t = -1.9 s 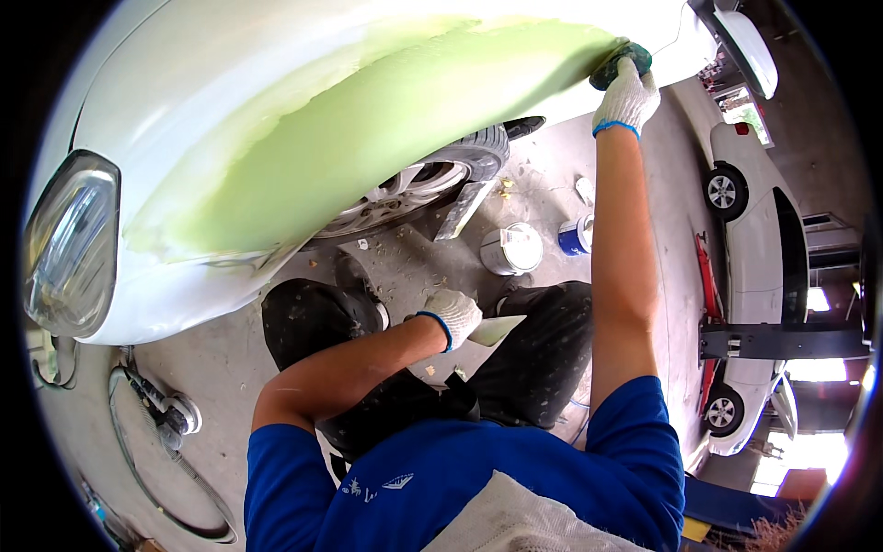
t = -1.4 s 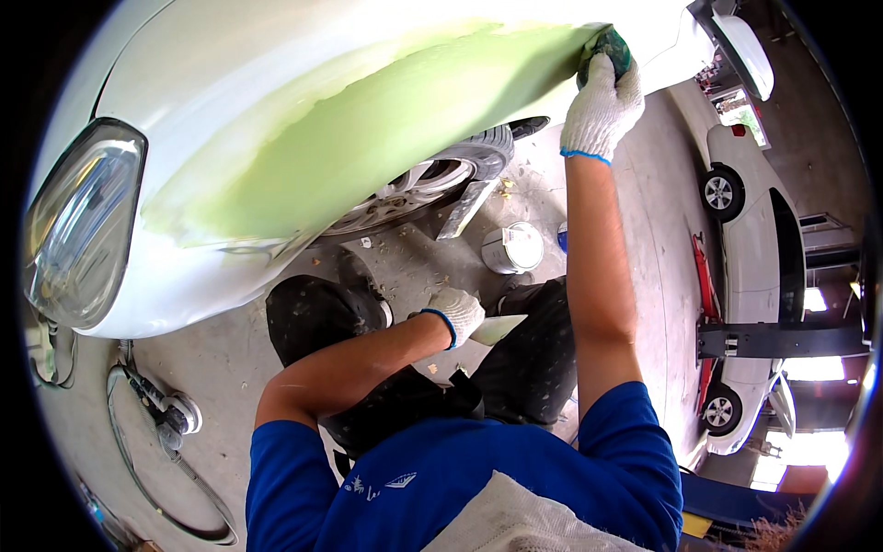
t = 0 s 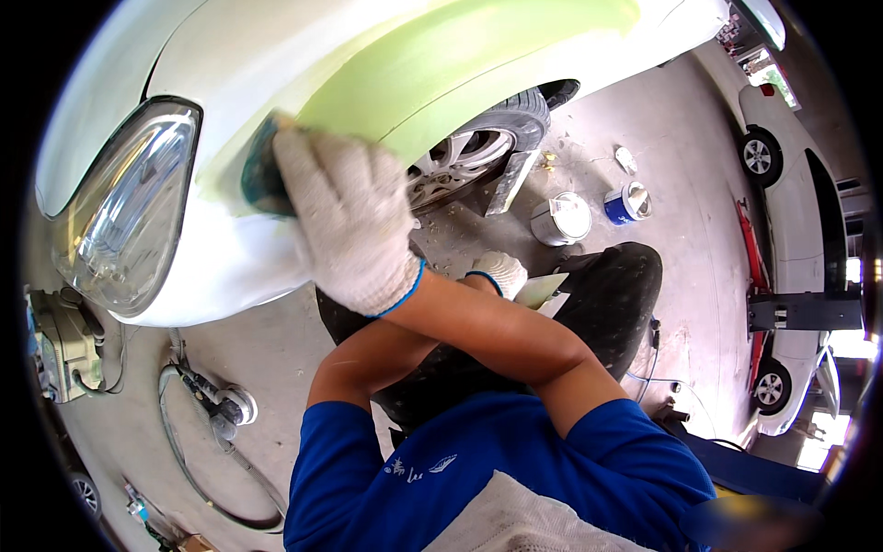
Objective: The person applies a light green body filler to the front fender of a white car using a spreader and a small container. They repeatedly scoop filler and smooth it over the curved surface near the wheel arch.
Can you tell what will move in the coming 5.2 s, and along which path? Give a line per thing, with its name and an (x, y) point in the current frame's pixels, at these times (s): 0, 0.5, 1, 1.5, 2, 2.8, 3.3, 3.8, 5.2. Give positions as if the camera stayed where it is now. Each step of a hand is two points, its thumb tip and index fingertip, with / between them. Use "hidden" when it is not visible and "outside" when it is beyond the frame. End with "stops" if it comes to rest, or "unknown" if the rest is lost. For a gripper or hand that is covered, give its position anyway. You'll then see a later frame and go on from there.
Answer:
blue-green plastic spreader: (265, 166) (514, 126) (727, 183) (713, 218) (677, 163) (627, 60) (618, 45) (575, 46) (525, 150)
wide filler-covered putty knife: (541, 288) (554, 246) (571, 184) (605, 176) (580, 172) (534, 215) (540, 225) (520, 240) hidden
smaller filler-covered putty knife: hidden hidden (607, 208) (645, 194) (621, 175) (509, 204) (513, 214) (501, 223) hidden
left hand: (505, 287)/(505, 281) (508, 265)/(506, 254) (577, 236)/(564, 220) (616, 238)/(608, 221) (588, 228)/(578, 217) (522, 239)/(507, 230) (524, 254)/(505, 246) (505, 258)/(496, 248) (499, 253)/(492, 247)
right hand: (297, 194)/(292, 126) (520, 143)/(514, 110) (727, 197)/(733, 161) (718, 227)/(716, 196) (689, 168)/(680, 144) (629, 60)/(629, 55) (612, 49)/(612, 41) (575, 59)/(580, 41) (529, 158)/(529, 133)

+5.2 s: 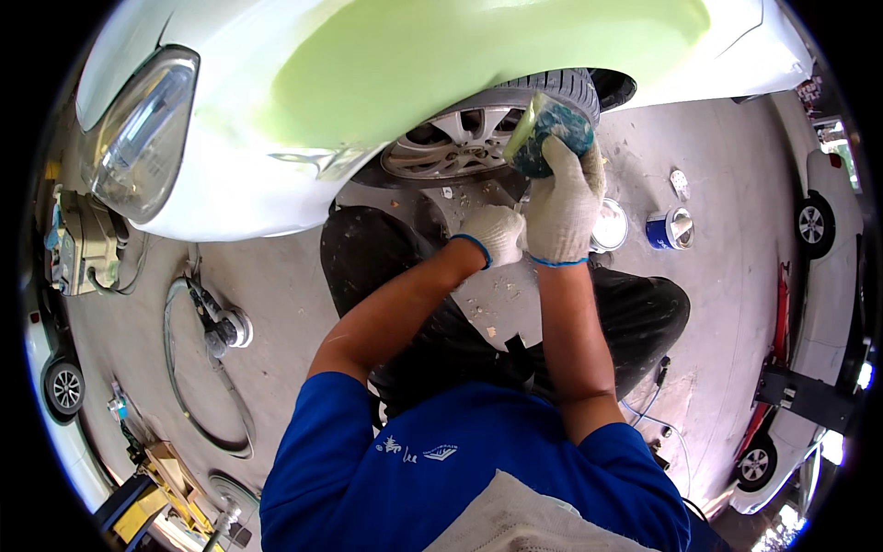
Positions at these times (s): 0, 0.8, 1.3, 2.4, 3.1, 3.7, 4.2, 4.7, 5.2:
blue-green plastic spreader: (548, 134) (418, 153) (438, 122) (420, 130) (405, 122) (444, 137) (461, 134) (434, 116) (436, 124)
left hand: (516, 240)/(510, 234) (522, 229)/(525, 216) (515, 237)/(522, 222) (515, 240)/(529, 218) (518, 243)/(532, 219) (506, 253)/(507, 243) stops
right hand: (549, 144)/(556, 117) (422, 202)/(392, 191) (447, 163)/(410, 151) (433, 171)/(392, 155) (416, 168)/(372, 156) (468, 160)/(419, 143) (484, 152)/(444, 136) (454, 145)/(408, 128) (453, 148)/(408, 135)

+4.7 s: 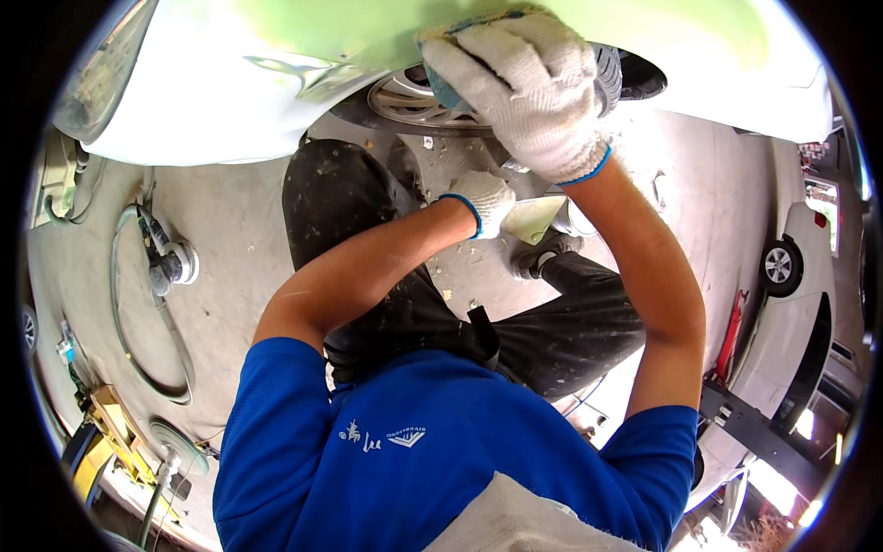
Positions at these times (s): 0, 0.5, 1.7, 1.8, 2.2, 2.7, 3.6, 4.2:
blue-green plastic spreader: (462, 48) (458, 59) (420, 64) (450, 92) (455, 118) (668, 196) (619, 230) (639, 243)
wide filler-covered putty knife: (533, 218) (533, 218) (532, 219) (535, 217) (523, 234) (537, 164) (520, 194) (538, 183)
left hand: (483, 221)/(485, 211) (485, 219)/(486, 211) (495, 208)/(503, 194) (493, 214)/(500, 201) (504, 208)/(514, 185) (501, 201)/(489, 185) (514, 252)/(504, 240) (535, 246)/(527, 237)
right hand: (474, 89)/(429, 53) (468, 93)/(423, 64) (438, 108)/(385, 78) (480, 100)/(454, 68) (479, 131)/(457, 102) (668, 210)/(675, 185) (621, 245)/(619, 218) (642, 251)/(647, 220)

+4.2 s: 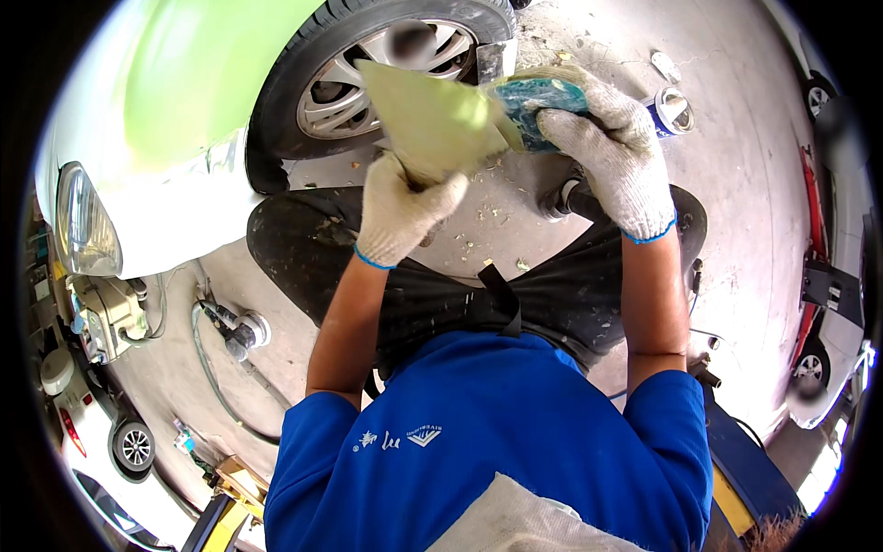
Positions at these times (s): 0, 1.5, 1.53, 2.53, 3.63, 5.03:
blue-green plastic spreader: (535, 110) (456, 199) (457, 197) (447, 190) hidden (571, 74)
wide filler-covered putty knife: (428, 121) (422, 173) (423, 172) (409, 169) (414, 175) (369, 70)
smaller filler-covered putty knife: hidden (267, 142) (267, 141) (282, 111) (472, 132) (395, 15)
left hand: (462, 181)/(454, 176) (449, 222)/(444, 216) (448, 220)/(444, 215) (440, 214)/(434, 208) (460, 214)/(457, 206) (401, 120)/(389, 109)
right hand: (543, 117)/(529, 80) (322, 139)/(279, 130) (322, 138)/(278, 129) (331, 113)/(294, 104) (483, 162)/(479, 169) (581, 76)/(577, 49)

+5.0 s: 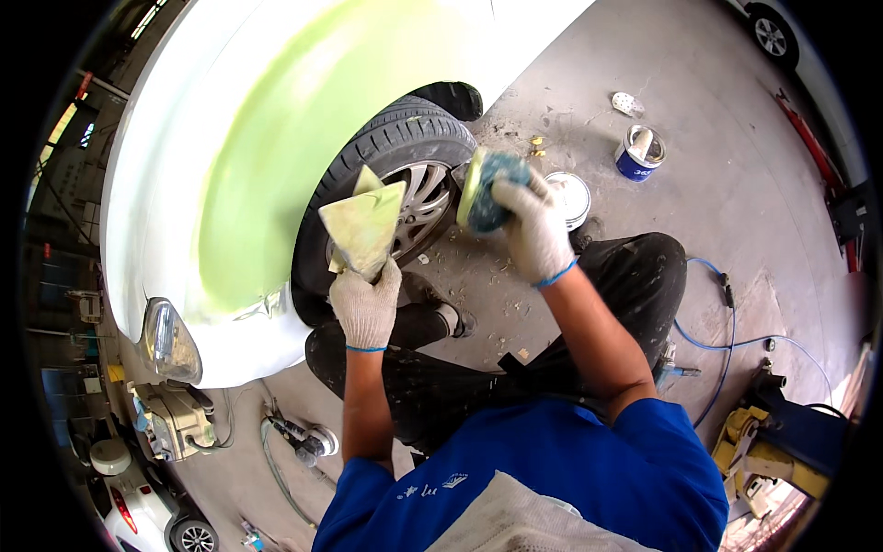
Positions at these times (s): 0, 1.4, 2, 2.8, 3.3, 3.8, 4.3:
blue-green plastic spreader: (490, 190) hidden hidden hidden hidden hidden (229, 174)
wide filler-covered putty knife: (363, 228) (529, 260) (498, 254) (493, 267) (494, 272) (487, 280) (490, 272)
smaller filler-covered putty knife: (367, 182) (511, 249) (476, 248) (475, 257) stops
left hand: (394, 260)/(385, 253) (493, 286)/(492, 276) (469, 281)/(467, 269) (460, 290)/(463, 278) (464, 294)/(464, 281) (477, 286)/(481, 275) (458, 293)/(462, 281)

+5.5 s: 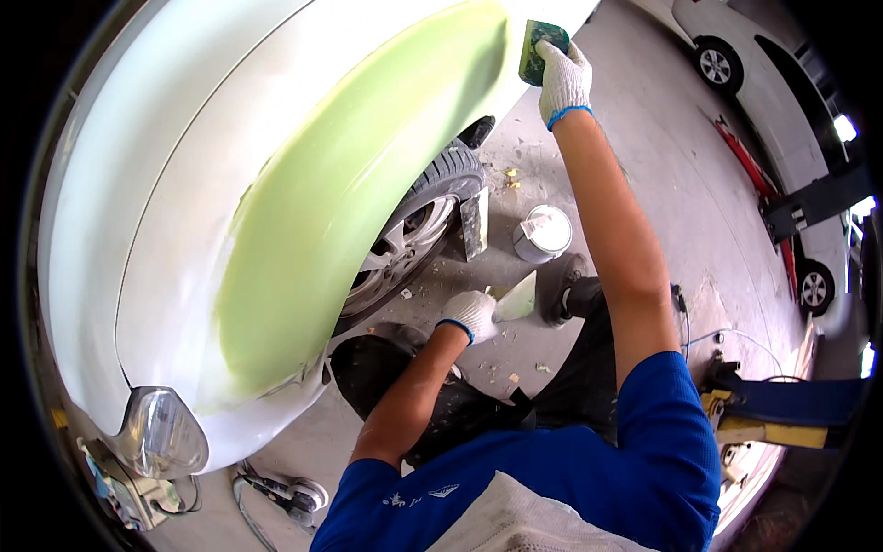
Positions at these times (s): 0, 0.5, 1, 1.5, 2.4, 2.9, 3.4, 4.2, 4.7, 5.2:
blue-green plastic spreader: (542, 52) (520, 32) (482, 43) (357, 117) (244, 408) (527, 60) (510, 50) (508, 234) (525, 48) (519, 42)
wide filler-covered putty knife: (517, 298) (510, 302) (513, 308) (514, 306) (516, 304) (510, 303) (513, 296) (488, 225) (503, 237) (506, 245)
smaller filler-covered putty knife: hidden hidden hidden hidden hidden (493, 296) (483, 277) (462, 239) (475, 244) (482, 250)
left hand: (492, 326)/(486, 317) (483, 328)/(478, 319) (485, 332)/(482, 325) (497, 324)/(498, 306) (488, 329)/(484, 319) (485, 328)/(478, 320) (486, 319)/(478, 313) (492, 265)/(482, 266) (495, 275)/(484, 271) (498, 283)/(484, 281)
right hand: (536, 42)/(538, 31) (517, 26)/(519, 16) (480, 49)/(485, 31) (366, 143)/(355, 98) (269, 409)/(240, 384) (529, 47)/(521, 41) (525, 25)/(520, 20) (525, 243)/(508, 226) (526, 35)/(526, 29) (517, 31)/(519, 25)

